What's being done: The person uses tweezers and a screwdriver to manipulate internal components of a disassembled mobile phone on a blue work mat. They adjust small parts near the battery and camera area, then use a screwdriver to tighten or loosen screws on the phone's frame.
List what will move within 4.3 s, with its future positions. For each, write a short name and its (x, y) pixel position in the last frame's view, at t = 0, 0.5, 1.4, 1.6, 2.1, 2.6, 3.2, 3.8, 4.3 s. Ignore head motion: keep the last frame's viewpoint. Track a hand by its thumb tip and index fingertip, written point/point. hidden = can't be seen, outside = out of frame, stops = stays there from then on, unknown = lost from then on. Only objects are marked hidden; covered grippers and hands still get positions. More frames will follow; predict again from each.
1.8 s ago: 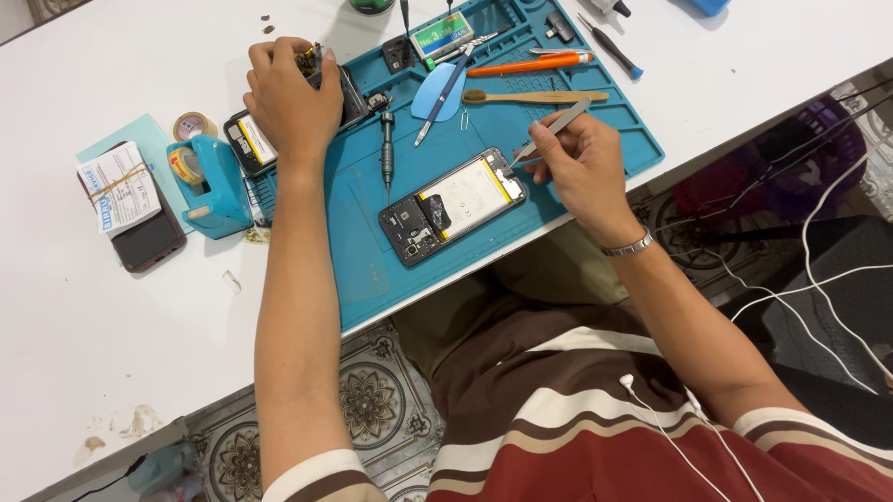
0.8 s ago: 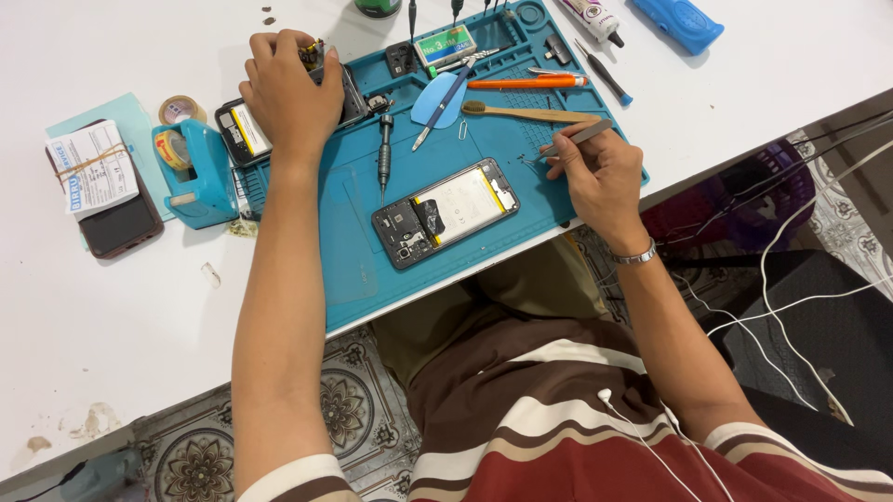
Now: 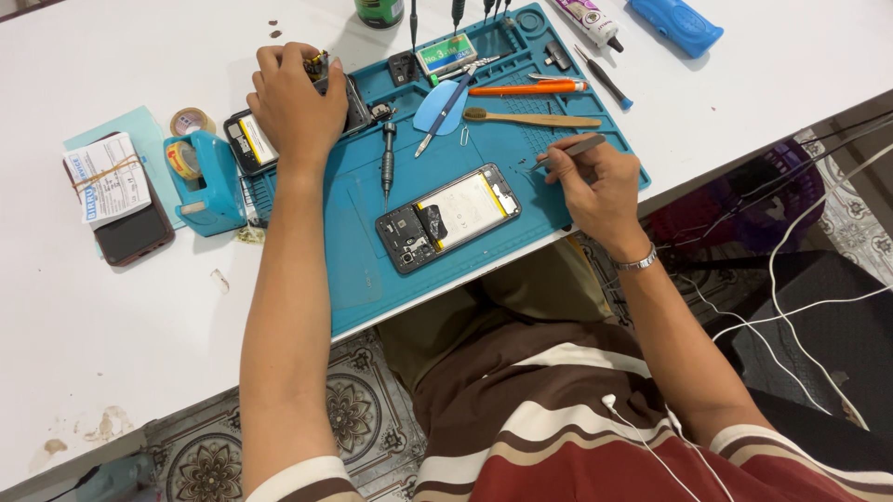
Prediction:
metal tweezers: (569, 152) (564, 158) (570, 156) (576, 154) (595, 154) (589, 154) (591, 155) (573, 159) (574, 155)
bamboo toothbrush: (533, 119) (533, 119) (533, 119) (533, 119) (409, 84) (367, 118) stops
left hand: (336, 67)/(314, 59) (336, 67)/(315, 61) (462, 115)/(457, 79) (494, 118)/(488, 105) (365, 13)/(402, 25) (366, 17)/(394, 46) (363, 18)/(392, 49) (372, 34)/(398, 59) (376, 31)/(402, 58)
right hand: (553, 151)/(552, 151) (544, 158)/(545, 157) (552, 158)/(554, 154) (556, 157)/(556, 153) (576, 155)/(578, 154) (570, 155)/(572, 150) (575, 155)/(574, 154) (562, 154)/(556, 162) (562, 151)/(556, 159)

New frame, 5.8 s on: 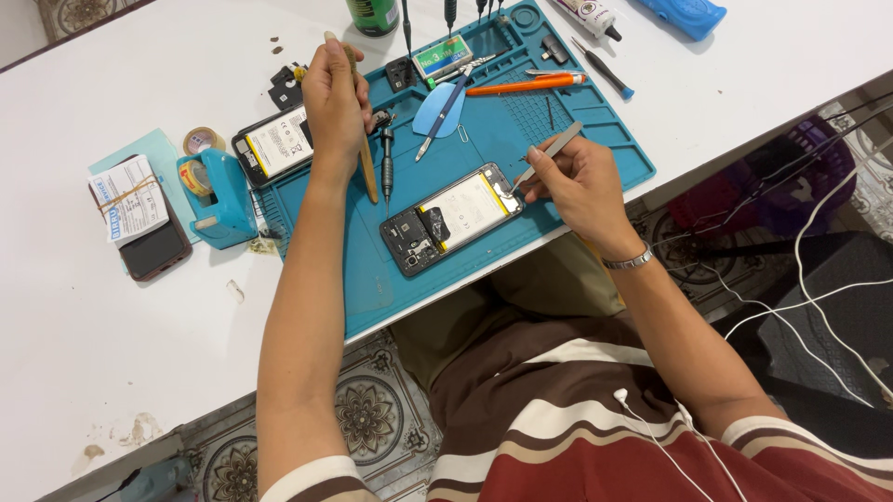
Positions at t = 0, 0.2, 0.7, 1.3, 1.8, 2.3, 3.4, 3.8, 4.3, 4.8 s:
metal tweezers: (547, 156) (551, 153) (545, 159) (544, 167) (539, 176) (539, 176) (409, 247) stops
bamboo toothbrush: (361, 130) (360, 132) (359, 131) (358, 133) (352, 135) (352, 135) (336, 159) (340, 157) stops
left hand: (332, 43)/(364, 66) (331, 45)/(363, 68) (330, 46)/(362, 69) (328, 48)/(362, 69) (320, 48)/(355, 69) (318, 52)/(353, 70) (309, 80)/(328, 111) (318, 84)/(336, 110) stops
right hand: (533, 152)/(529, 162) (537, 146)/(533, 158) (529, 154)/(526, 163) (532, 169)/(527, 171) (526, 179)/(522, 181) (526, 178)/(522, 181) (397, 254)/(389, 253) (399, 252)/(391, 252) stops

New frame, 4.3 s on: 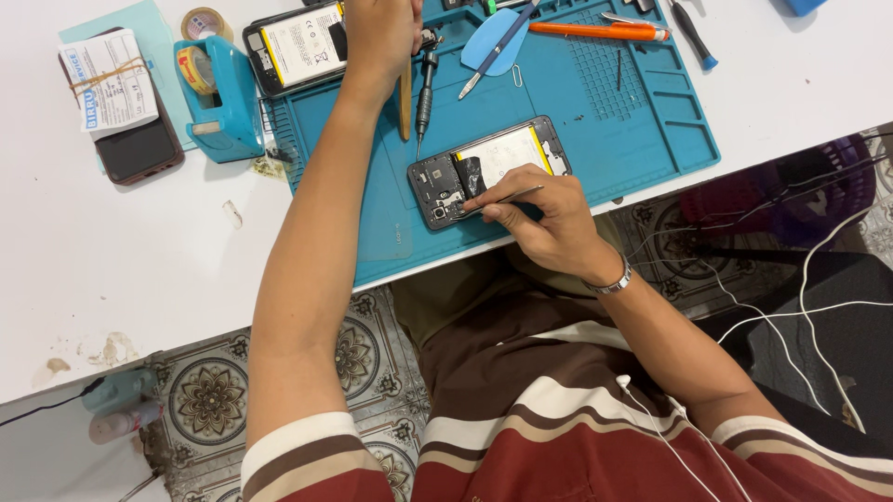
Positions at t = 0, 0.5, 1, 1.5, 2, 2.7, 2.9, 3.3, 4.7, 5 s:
metal tweezers: (502, 201) (499, 201) (672, 113) (669, 87) (667, 92) (553, 185) (522, 183) (528, 186) (537, 175) (538, 182)
bamboo toothbrush: (406, 74) (404, 74) (429, 55) (441, 45) (442, 47) (427, 57) (418, 64) (426, 64) (428, 60) (431, 58)
left hand: outside/(413, 10) outside/(411, 11) outside outside outside outside outside/(424, 3) outside/(435, 6) stops
right hand: (486, 209)/(477, 207) (485, 206)/(475, 203) (655, 112)/(647, 111) (652, 86)/(646, 91) (649, 92)/(645, 94) (537, 181)/(528, 168) (501, 187)/(498, 175) (510, 190)/(505, 179) (521, 180)/(518, 164) (523, 189)/(518, 169)

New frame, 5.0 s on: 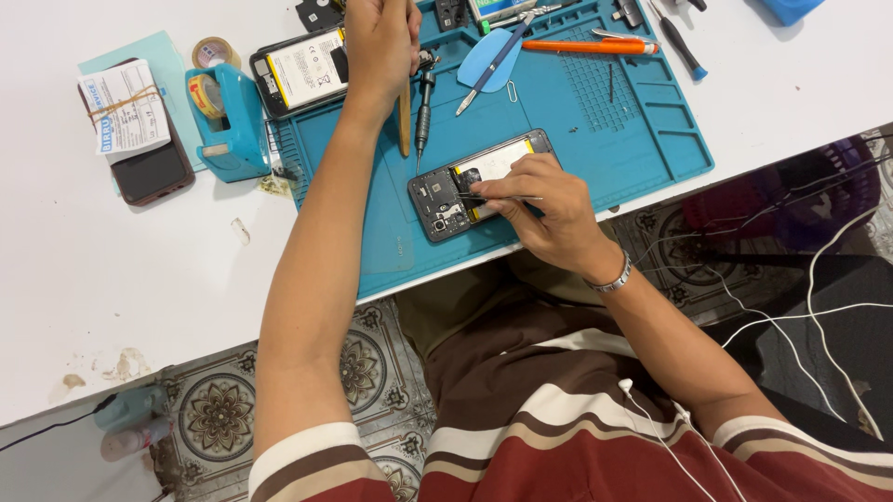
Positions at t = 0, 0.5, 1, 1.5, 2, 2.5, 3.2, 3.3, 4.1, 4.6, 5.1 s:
metal tweezers: (502, 197) (505, 196) (494, 189) (499, 191) (502, 188) (511, 183) (514, 180) (513, 183) (494, 211) (497, 189) (502, 183)
right hand: (489, 203)/(482, 186) (490, 204)/(482, 186) (482, 192)/(473, 182) (484, 194)/(477, 185) (487, 190)/(483, 185) (494, 183)/(491, 181) (496, 183)/(497, 178) (496, 184)/(496, 182) (486, 206)/(481, 200) (493, 194)/(486, 189) (494, 190)/(489, 185)

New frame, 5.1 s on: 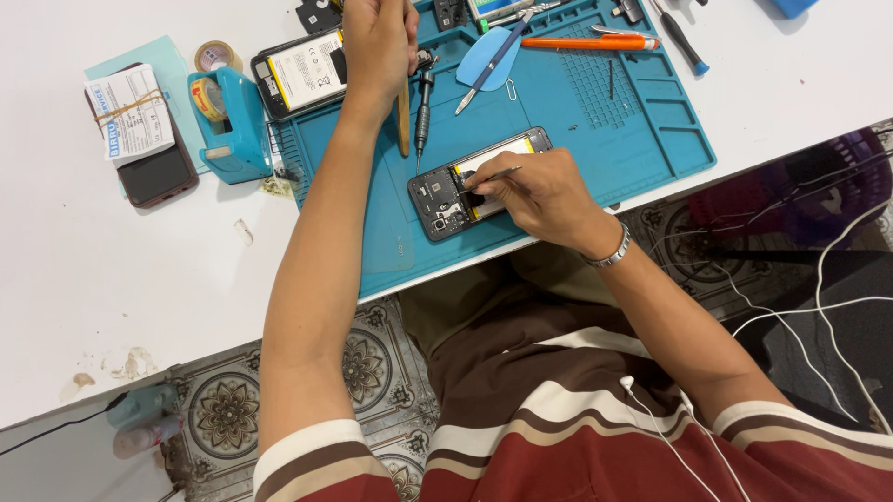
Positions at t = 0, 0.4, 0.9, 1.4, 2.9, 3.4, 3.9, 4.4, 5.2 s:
metal tweezers: (490, 180) (489, 184) (490, 185) (514, 187) (631, 127) (630, 128) (636, 129) (486, 188) (454, 204)
left hand: outside/(404, 33) outside/(404, 32) outside/(405, 33) outside/(410, 18) outside outside/(420, 0) outside outside/(408, 26) outside/(412, 33)
right hand: (482, 186)/(476, 182) (488, 186)/(479, 184) (495, 185)/(480, 183) (496, 187)/(490, 174) (615, 120)/(621, 120) (611, 121)/(620, 118) (617, 120)/(622, 116) (465, 187)/(466, 173) (433, 206)/(433, 189)

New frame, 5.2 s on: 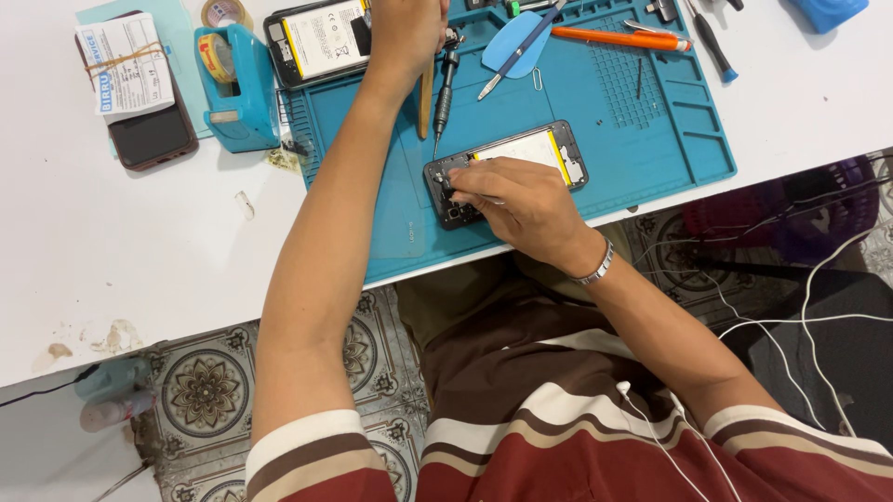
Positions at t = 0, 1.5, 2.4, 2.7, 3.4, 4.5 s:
metal tweezers: (480, 197) (483, 203) (479, 187) (480, 186) (561, 154) (704, 133)
bamboo toothbrush: (427, 74) (427, 72) (426, 69) (428, 68) (443, 44) (458, 53)
left hand: outside/(441, 10) outside/(441, 12) outside/(438, 13) outside/(440, 14) outside outside
right hand: (456, 197)/(460, 178) (461, 210)/(459, 183) (458, 197)/(458, 171) (458, 197)/(460, 171) (531, 147)/(534, 132) (681, 128)/(687, 121)

